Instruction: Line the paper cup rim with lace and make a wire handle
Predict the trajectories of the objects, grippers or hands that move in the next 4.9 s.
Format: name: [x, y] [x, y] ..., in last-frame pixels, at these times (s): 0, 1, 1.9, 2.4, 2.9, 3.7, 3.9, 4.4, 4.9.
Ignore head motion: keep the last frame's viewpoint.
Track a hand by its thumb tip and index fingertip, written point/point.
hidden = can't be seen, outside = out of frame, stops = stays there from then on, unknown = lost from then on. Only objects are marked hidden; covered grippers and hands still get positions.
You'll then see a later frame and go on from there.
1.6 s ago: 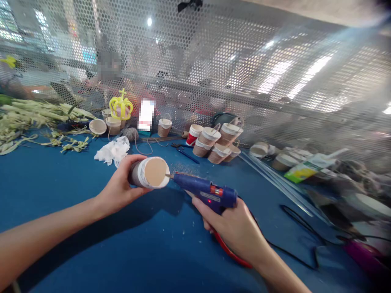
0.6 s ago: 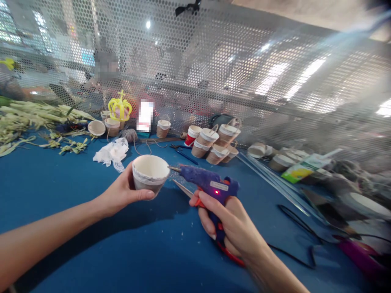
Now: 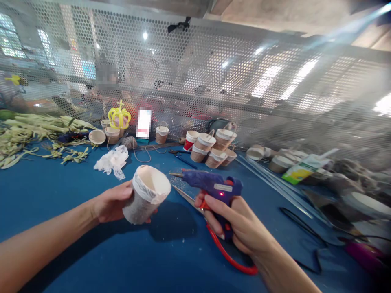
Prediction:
twine-wrapped paper cup with lace rim: [146, 195] [146, 202] [155, 191] [152, 187] [151, 184] [150, 178] [150, 185] [149, 180] [154, 184]
blue hot glue gun: [213, 186] [206, 195] [214, 189] [211, 190] [210, 188] [213, 189] [211, 190] [211, 193] [218, 188]
left hand: [131, 194]/[156, 186] [141, 175]/[161, 209] [139, 200]/[156, 184] [139, 199]/[150, 178] [142, 200]/[147, 172] [136, 169]/[145, 166] [139, 181]/[149, 167] [137, 181]/[144, 167] [141, 187]/[145, 177]
right hand: [204, 193]/[198, 203] [194, 205]/[197, 217] [201, 199]/[200, 211] [198, 199]/[220, 228] [199, 198]/[219, 226] [200, 199]/[221, 228] [199, 202]/[220, 230] [198, 204]/[220, 235] [204, 197]/[208, 214]

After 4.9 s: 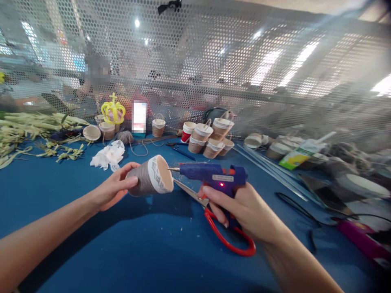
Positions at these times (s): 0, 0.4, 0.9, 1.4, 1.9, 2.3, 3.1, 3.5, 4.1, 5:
twine-wrapped paper cup with lace rim: [150, 177] [147, 188] [149, 186] [147, 181] [147, 179] [146, 181] [146, 178] [144, 164] [154, 157] [156, 158]
blue hot glue gun: [214, 177] [215, 178] [203, 183] [199, 189] [202, 187] [200, 187] [202, 180] [213, 159] [199, 166] [192, 161]
left hand: [136, 179]/[142, 170] [146, 215]/[156, 188] [148, 205]/[150, 174] [147, 193]/[146, 165] [141, 191]/[145, 164] [141, 188]/[143, 164] [147, 193]/[142, 169] [151, 176]/[144, 159] [159, 169]/[152, 150] [160, 169]/[153, 151]
right hand: [200, 185]/[204, 202] [202, 187]/[204, 202] [192, 195]/[209, 213] [190, 202]/[210, 219] [190, 200]/[214, 225] [189, 199]/[208, 219] [187, 196]/[199, 213] [206, 167]/[209, 173] [197, 165]/[202, 176] [190, 157]/[191, 160]

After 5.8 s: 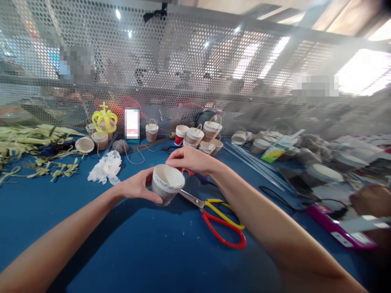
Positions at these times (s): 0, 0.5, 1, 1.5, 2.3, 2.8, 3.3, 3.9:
right hand: [166, 164]/[167, 168] [169, 166]/[167, 170] [163, 166]/[165, 161] [172, 148]/[169, 152] [163, 167]/[165, 160] [171, 156]/[171, 158] [175, 164]/[173, 153] [165, 193]/[169, 171]

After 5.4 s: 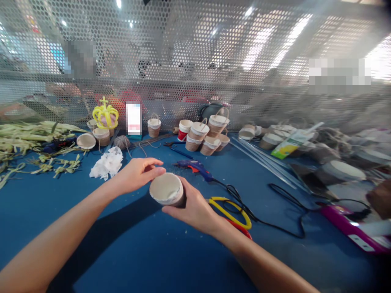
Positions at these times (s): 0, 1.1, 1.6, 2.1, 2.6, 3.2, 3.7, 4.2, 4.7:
thin metal wire: hidden hidden hidden hidden hidden [137, 143] [86, 108] [194, 165] [178, 160]
left hand: [165, 172]/[165, 167] [155, 183]/[155, 184] [136, 150]/[136, 151] [144, 152]/[143, 147] unknown
right hand: [165, 207]/[167, 177] [184, 194]/[164, 180] [162, 215]/[162, 184] [170, 212]/[171, 174] [175, 209]/[174, 171] [185, 196]/[182, 165] [198, 174]/[192, 168] [219, 179]/[213, 159] [217, 174]/[210, 167]

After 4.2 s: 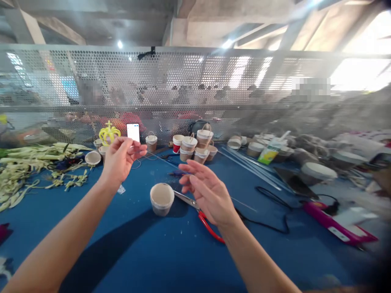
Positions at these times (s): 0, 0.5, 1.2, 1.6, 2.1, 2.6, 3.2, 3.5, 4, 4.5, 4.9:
thin metal wire: [177, 167] [165, 164] [159, 154] [165, 177] [161, 199] [163, 201] [161, 199] [159, 194] [157, 197] [157, 194] [149, 179]
left hand: [132, 138]/[129, 142] [121, 147]/[121, 149] [112, 137]/[110, 140] [144, 159]/[143, 160] [157, 169]/[154, 171] [156, 166]/[154, 168] [157, 167]/[153, 173] [156, 167]/[151, 174] [147, 159]/[144, 166] [150, 161]/[146, 165] [146, 158]/[140, 161]
right hand: [191, 174]/[188, 161] [185, 168]/[181, 165] [213, 129]/[204, 130] [175, 152]/[175, 155] [156, 170]/[157, 172] [153, 171]/[158, 176] [151, 172]/[156, 176] [154, 171]/[153, 174] [153, 178]/[148, 186] [150, 177]/[155, 184] [150, 175]/[146, 185]

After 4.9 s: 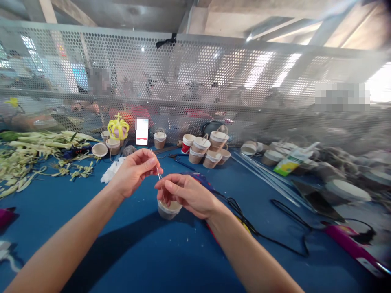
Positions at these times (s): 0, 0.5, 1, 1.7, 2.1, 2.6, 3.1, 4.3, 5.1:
thin metal wire: [162, 184] [158, 185] [159, 194] [157, 198] [154, 196] [149, 173] [148, 173] [144, 173] [143, 172]
left hand: [160, 160]/[153, 162] [156, 158]/[150, 159] [158, 168]/[151, 170] [151, 171]/[145, 172] [152, 174]/[150, 174] [164, 197]/[159, 196] [164, 195]/[162, 195] [162, 195]/[160, 196] [162, 190]/[158, 190]
right hand: [164, 181]/[157, 189] [159, 188]/[163, 198] [161, 199]/[160, 211] [162, 211]/[166, 222] [162, 210]/[161, 219] [167, 201]/[161, 212] [163, 205]/[160, 210] [165, 203]/[162, 212] [167, 199]/[164, 213]

